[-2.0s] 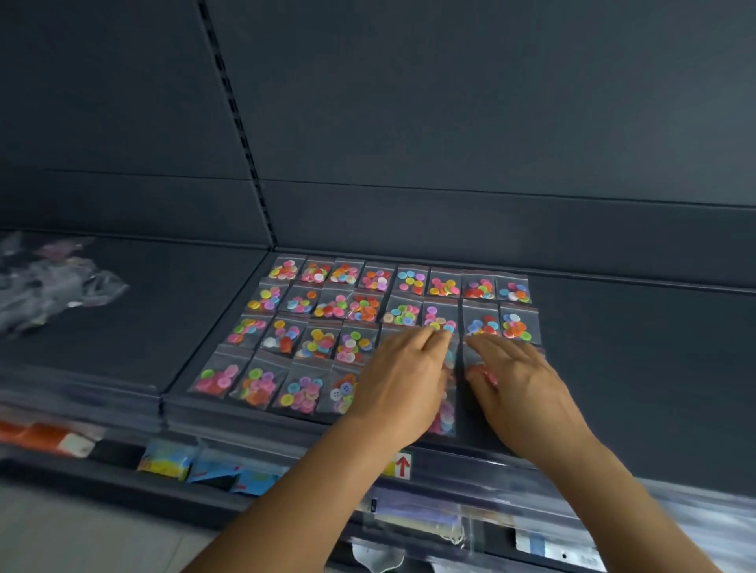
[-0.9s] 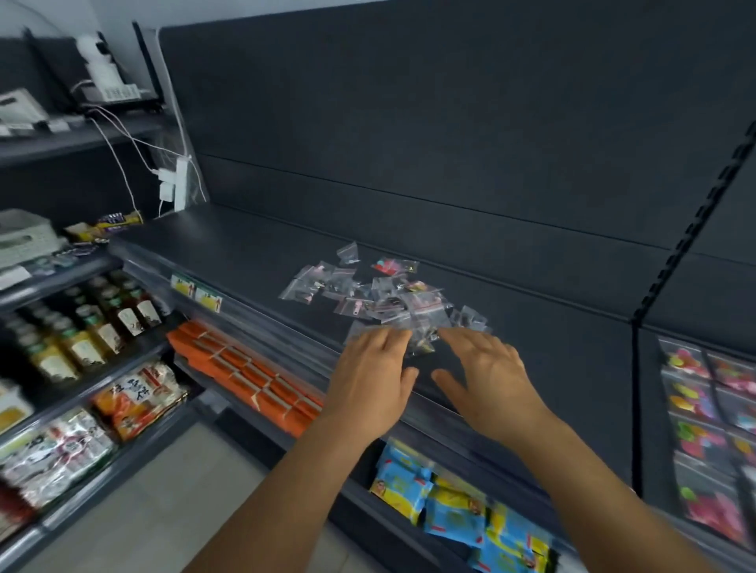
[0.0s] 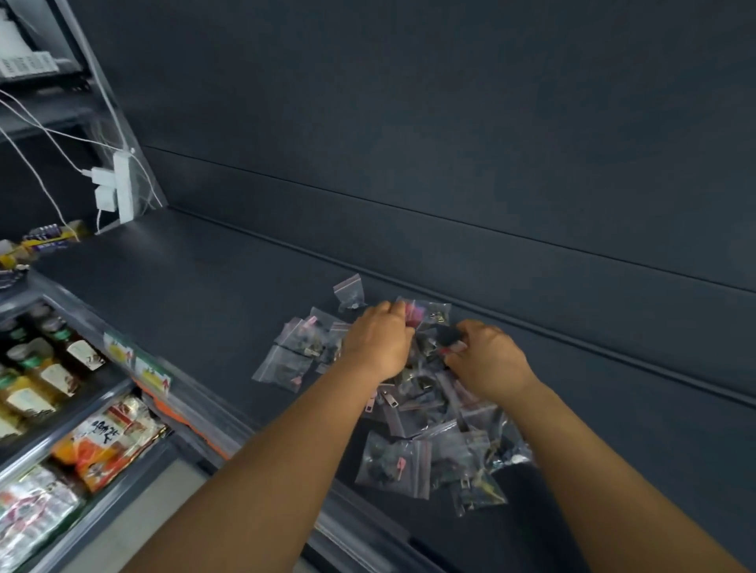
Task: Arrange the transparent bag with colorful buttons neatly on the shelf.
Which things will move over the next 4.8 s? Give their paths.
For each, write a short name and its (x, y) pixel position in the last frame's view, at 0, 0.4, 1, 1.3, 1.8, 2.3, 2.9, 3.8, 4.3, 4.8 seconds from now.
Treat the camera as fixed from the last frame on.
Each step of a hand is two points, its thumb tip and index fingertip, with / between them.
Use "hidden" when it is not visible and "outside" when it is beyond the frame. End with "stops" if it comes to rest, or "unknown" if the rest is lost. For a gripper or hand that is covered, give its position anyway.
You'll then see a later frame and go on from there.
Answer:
clear bag of mostly pink buttons: (412, 313) (423, 318) (394, 321) (399, 345) (528, 406) outside hidden hidden hidden hidden
clear bag of multicolored buttons: (452, 348) (455, 347) (452, 341) (447, 365) (575, 431) outside hidden hidden hidden hidden
left hand: (411, 324)/(402, 297) (418, 322)/(411, 302) (392, 311)/(389, 310) (399, 357)/(406, 314) (554, 439)/(541, 422) outside unknown
right hand: (447, 352)/(454, 335) (451, 347)/(447, 335) (451, 327)/(454, 309) (443, 355)/(444, 328) (570, 443)/(584, 424) outside unknown

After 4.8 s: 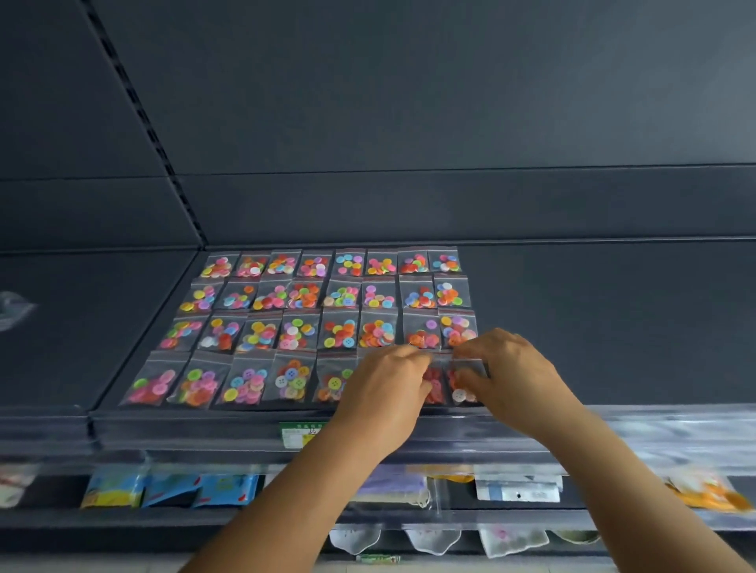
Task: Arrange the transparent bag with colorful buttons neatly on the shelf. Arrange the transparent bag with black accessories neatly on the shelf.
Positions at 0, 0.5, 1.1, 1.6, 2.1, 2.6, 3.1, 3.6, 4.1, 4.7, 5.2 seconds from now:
clear bag of black accessories: hidden hidden hidden hidden hidden outside outside (98, 297) (408, 318) (539, 248) (556, 246)
clear bag of dark metal accessories: hidden hidden hidden hidden hidden outside outside (128, 298) (440, 320) (597, 277) (584, 248)
left hand: (432, 372)/(434, 347) (302, 350)/(287, 302) outside outside outside outside outside (140, 321)/(138, 323) (419, 336)/(423, 340) (526, 261)/(524, 257) (544, 255)/(539, 244)
right hand: (458, 365)/(449, 354) (324, 354)/(326, 301) (3, 386)/(33, 336) outside outside outside outside (167, 308)/(147, 312) (452, 333)/(436, 333) (611, 287)/(627, 278) (597, 254)/(589, 250)

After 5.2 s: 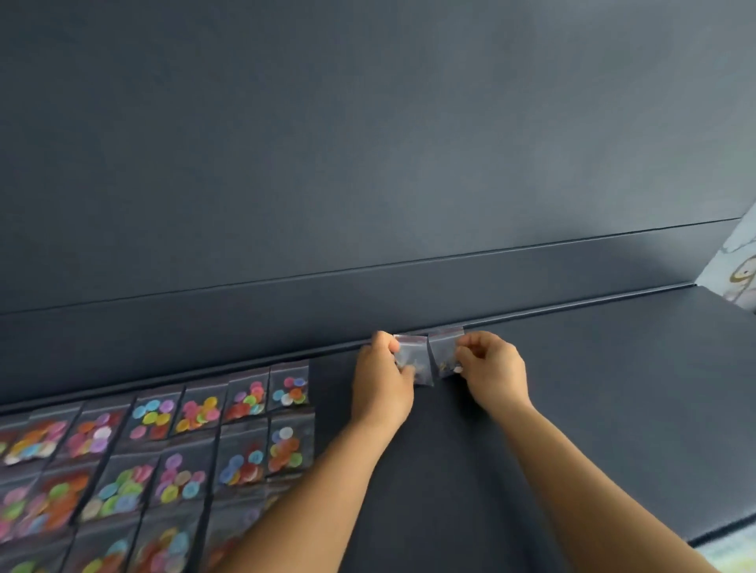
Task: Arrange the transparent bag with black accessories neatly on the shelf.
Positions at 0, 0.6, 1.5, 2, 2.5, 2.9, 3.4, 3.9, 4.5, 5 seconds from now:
left hand: (406, 361)/(399, 349) (430, 386)/(417, 346) (351, 419)/(328, 365) outside unknown
right hand: (463, 350)/(455, 346) (442, 383)/(437, 343) (357, 416)/(357, 362) outside unknown

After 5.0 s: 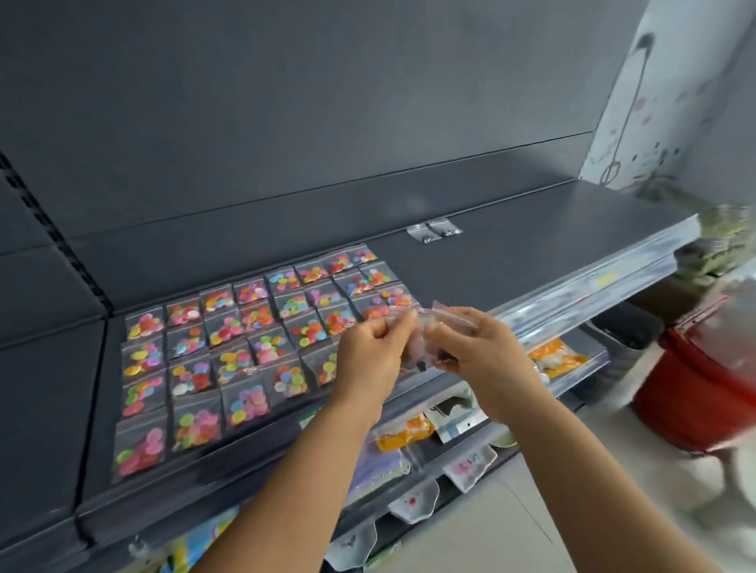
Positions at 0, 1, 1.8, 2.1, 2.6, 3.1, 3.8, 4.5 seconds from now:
clear bag of black and pink zipper pulls: (413, 337) (449, 246) (446, 239) (444, 244) stops
clear bag of black and gold zipper pulls: (449, 325) (477, 238) (468, 241) stops
left hand: (414, 308)/(425, 334) (441, 244)/(441, 238) (465, 244)/(462, 225) (478, 250)/(475, 234) (461, 254)/(455, 237) (452, 251)/(446, 242) (429, 264)/(405, 241) (127, 515)/(67, 486)
right hand: (421, 324)/(424, 318) (479, 232)/(480, 241) (484, 242)/(471, 230) (479, 242)/(463, 231) (476, 248)/(459, 238) (471, 241)/(462, 247) (438, 268)/(418, 241) (154, 496)/(126, 443)

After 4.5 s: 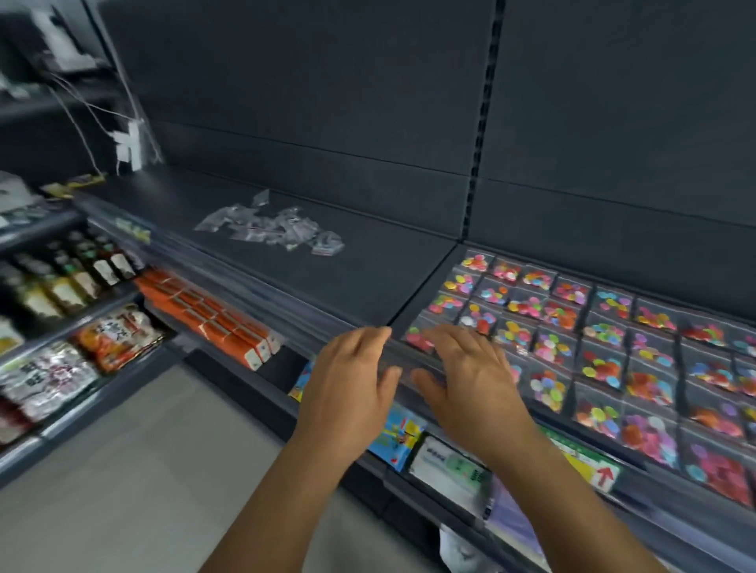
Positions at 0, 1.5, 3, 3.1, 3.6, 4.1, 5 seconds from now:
clear bag of black and copper accessories: hidden (291, 215) (544, 359) (619, 395) outside outside outside
clear bag of black accessories: (327, 243) (313, 227) (585, 375) (661, 414) outside outside outside
left hand: (396, 362)/(387, 319) (303, 229)/(301, 216) (561, 333)/(563, 343) (627, 373)/(629, 375) outside outside outside
right hand: (412, 366)/(421, 324) (320, 245)/(332, 232) (608, 382)/(612, 374) (677, 422)/(678, 407) outside outside outside

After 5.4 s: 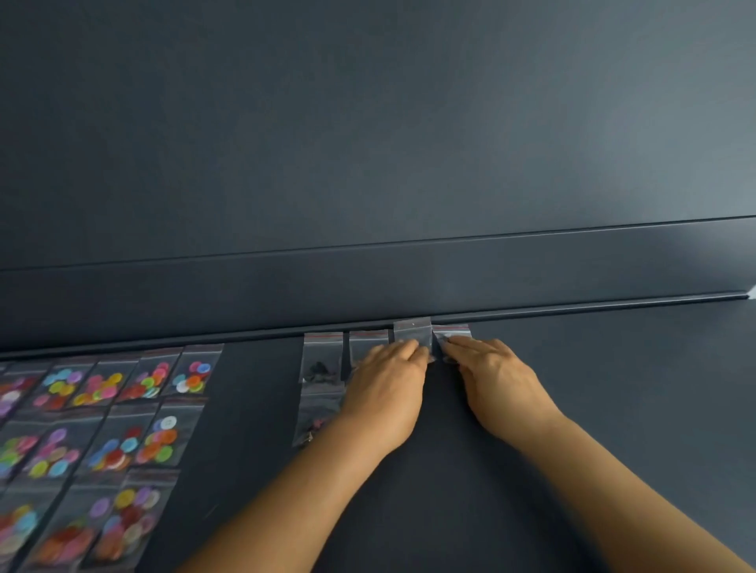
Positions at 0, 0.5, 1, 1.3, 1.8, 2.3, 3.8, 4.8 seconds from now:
clear bag of black and copper accessories: (413, 333) (409, 336) (418, 344) (417, 346) (411, 349) (382, 369) hidden hidden
clear bag of black accessories: (451, 340) (442, 351) (439, 351) (444, 351) (442, 352) (420, 372) hidden hidden
left hand: (407, 369)/(427, 330) (425, 363)/(431, 347) (423, 347)/(413, 326) (425, 350)/(412, 318) (398, 365)/(408, 350) (249, 436)/(233, 375) outside outside
right hand: (466, 360)/(439, 337) (459, 352)/(441, 343) (440, 352)/(430, 324) (442, 356)/(440, 320) (451, 355)/(437, 333) (257, 438)/(269, 365) outside outside

